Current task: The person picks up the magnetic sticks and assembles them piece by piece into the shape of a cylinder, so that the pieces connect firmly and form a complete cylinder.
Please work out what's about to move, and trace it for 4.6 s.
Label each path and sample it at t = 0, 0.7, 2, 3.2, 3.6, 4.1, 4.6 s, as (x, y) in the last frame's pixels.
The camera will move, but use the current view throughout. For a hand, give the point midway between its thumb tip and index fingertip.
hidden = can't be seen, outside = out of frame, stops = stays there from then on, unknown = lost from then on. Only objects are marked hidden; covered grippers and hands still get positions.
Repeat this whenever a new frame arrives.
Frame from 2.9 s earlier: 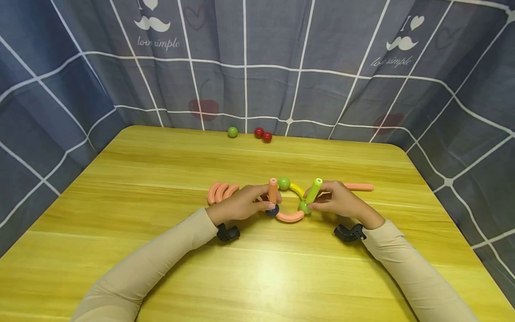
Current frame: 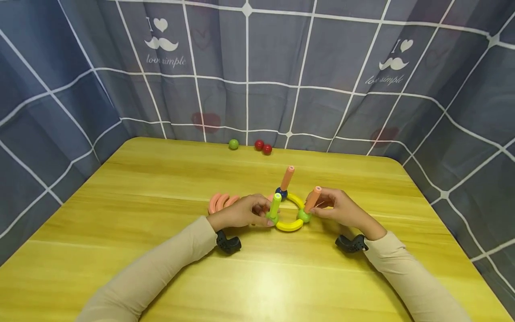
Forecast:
magnetic stick ring structure: (289, 210) (288, 211) (282, 212) (285, 212) (285, 212) (286, 210) (284, 201)
green straight stick: (275, 205) (272, 204) (267, 208) (271, 210) (271, 209) (270, 205) (266, 183)
pink straight stick: (312, 199) (309, 203) (303, 206) (304, 203) (305, 203) (305, 203) (297, 202)
red magnetic ball: (267, 149) (267, 149) (267, 149) (314, 170) (312, 185) (311, 185) (304, 184)
left hand: (273, 221) (272, 220) (266, 224) (268, 226) (268, 225) (269, 221) (259, 193)
right hand: (308, 208) (303, 214) (281, 165) (313, 173) (311, 185) (313, 192) (297, 216)

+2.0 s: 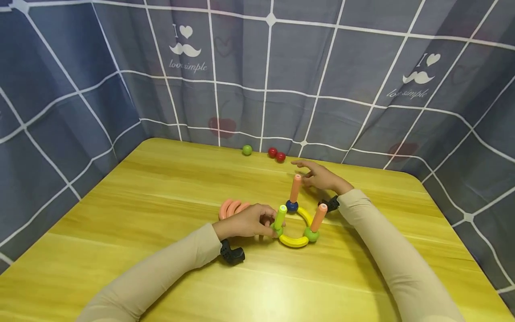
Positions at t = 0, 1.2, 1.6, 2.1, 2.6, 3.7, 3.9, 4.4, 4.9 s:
magnetic stick ring structure: (295, 222) (299, 221) (299, 221) (300, 219) (297, 210) (283, 211) stops
green straight stick: (280, 216) (285, 218) (284, 218) (284, 214) (280, 191) (270, 180) stops
pink straight stick: (319, 217) (321, 214) (321, 214) (321, 214) (312, 212) (273, 214) (273, 215) (272, 217) (276, 216)
red magnetic ball: (281, 157) (332, 181) (331, 196) (330, 196) (321, 194) (273, 195) (274, 197) (272, 199) (282, 200)
red magnetic ball: (272, 152) (272, 152) (272, 152) (272, 152) (272, 152) (272, 152) (272, 152) (277, 156) (307, 164)
left hand: (279, 233) (281, 235) (281, 234) (282, 229) (273, 201) (280, 226) (279, 229) stops
right hand: (295, 173) (329, 183) (328, 196) (329, 203) (311, 226) (317, 172) (295, 161) (272, 158) (303, 165)

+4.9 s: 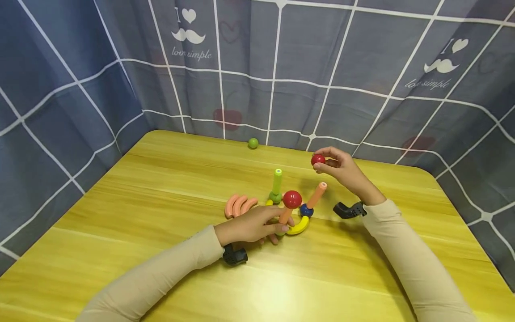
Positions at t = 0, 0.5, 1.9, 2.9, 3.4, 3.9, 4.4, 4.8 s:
magnetic stick ring structure: (289, 212) (291, 210) (296, 207) (303, 209) (297, 211) (291, 208) (287, 208) (286, 215)
green straight stick: (277, 181) (278, 180) (285, 178) (308, 181) (318, 188) (311, 195) (311, 198) (311, 206)
pink straight stick: (286, 216) (285, 215) (288, 208) (285, 200) (281, 188) (277, 185) (279, 179) (279, 186)
red magnetic ball: (292, 199) (290, 198) (296, 190) (288, 181) (286, 171) (281, 166) (284, 163) (285, 169)
red magnetic ball: (318, 160) (329, 178) (327, 178) (337, 198) (312, 205) (292, 204) (280, 198) (281, 206)
left hand: (289, 231) (289, 229) (289, 224) (285, 208) (291, 229) (289, 233) (279, 231) (274, 241)
right hand: (313, 161) (326, 179) (313, 212) (321, 225) (308, 236) (310, 207) (309, 197) (278, 157)

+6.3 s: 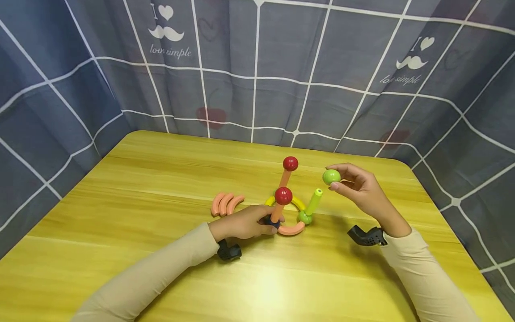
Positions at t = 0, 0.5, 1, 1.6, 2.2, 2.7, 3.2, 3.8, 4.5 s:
green straight stick: (313, 202) (313, 203) (311, 202) (308, 207) (301, 215) (300, 215) (302, 216) (308, 212) (309, 211)
red magnetic ball: (283, 196) (282, 194) (278, 193) (272, 188) (265, 184) (264, 184) (266, 186) (272, 191) (273, 192)
green magnetic ball: (331, 177) (323, 186) (321, 185) (319, 190) (311, 198) (311, 199) (313, 199) (320, 194) (319, 193)
pink curved stick: (233, 203) (233, 203) (233, 203) (233, 203) (236, 199) (240, 192) (244, 172) (265, 167) (272, 170)
left hand: (280, 228) (278, 227) (276, 224) (267, 212) (239, 198) (245, 192) (248, 163) (266, 161) (274, 165)
right hand: (329, 178) (321, 187) (305, 215) (302, 221) (293, 229) (291, 231) (292, 233) (299, 229) (302, 171)

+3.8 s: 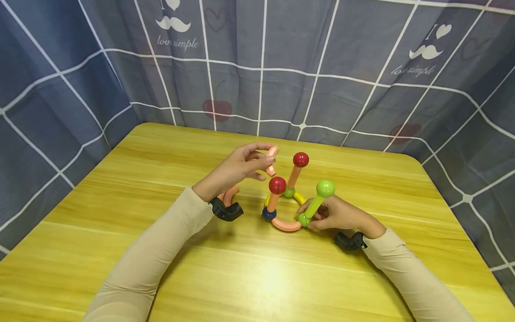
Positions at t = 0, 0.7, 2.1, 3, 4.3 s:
magnetic stick ring structure: (291, 201) (292, 201) (291, 200) (301, 195) (300, 197)
green straight stick: (313, 207) (314, 205) (314, 205) (296, 210) (289, 212)
pink straight stick: (294, 177) (294, 176) (292, 178) (322, 190) (320, 194)
red magnetic ball: (300, 159) (300, 160) (299, 160) (330, 174) (328, 177)
red magnetic ball: (277, 185) (277, 185) (277, 186) (291, 159) (289, 161)
green magnetic ball: (325, 189) (325, 187) (324, 188) (305, 195) (292, 196)
pink curved stick: (270, 160) (277, 164) (279, 165) (312, 159) (310, 161)
pink curved stick: (229, 194) (229, 194) (231, 191) (247, 195) (277, 179)
left hand: (271, 154) (279, 158) (236, 190) (252, 195) (277, 170)
right hand: (303, 223) (307, 165) (299, 206) (305, 226) unknown

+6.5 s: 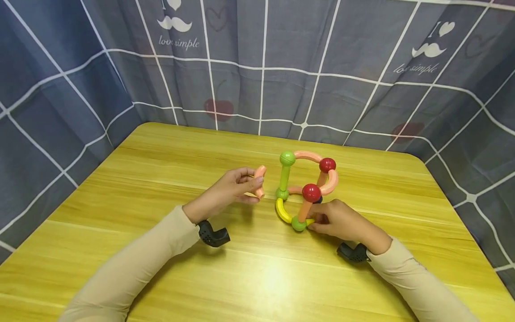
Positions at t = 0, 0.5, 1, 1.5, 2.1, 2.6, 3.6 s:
pink straight stick: (304, 211) (294, 213) (293, 213) (293, 212) (293, 211) (294, 212) (275, 207)
red magnetic ball: (311, 192) (300, 195) (299, 194) (299, 194) (297, 191) (299, 191) (279, 187)
red magnetic ball: (327, 165) (330, 175) (329, 175) (329, 174) (330, 173) (331, 173) (325, 190)
green magnetic ball: (287, 158) (291, 158) (291, 157) (291, 156) (291, 157) (292, 157) (298, 159)
pink curved stick: (331, 184) (323, 193) (323, 193) (322, 191) (324, 189) (322, 192) (302, 199)
pink curved stick: (308, 156) (313, 160) (312, 160) (311, 159) (311, 159) (313, 159) (319, 169)
pink curved stick: (258, 182) (273, 171) (279, 171) (281, 173) (284, 174) (284, 173) (279, 168)
left hand: (261, 180) (275, 171) (282, 172) (283, 173) (283, 177) (280, 185) (278, 223)
right hand: (308, 227) (312, 222) (305, 154) (294, 154) (301, 190) unknown

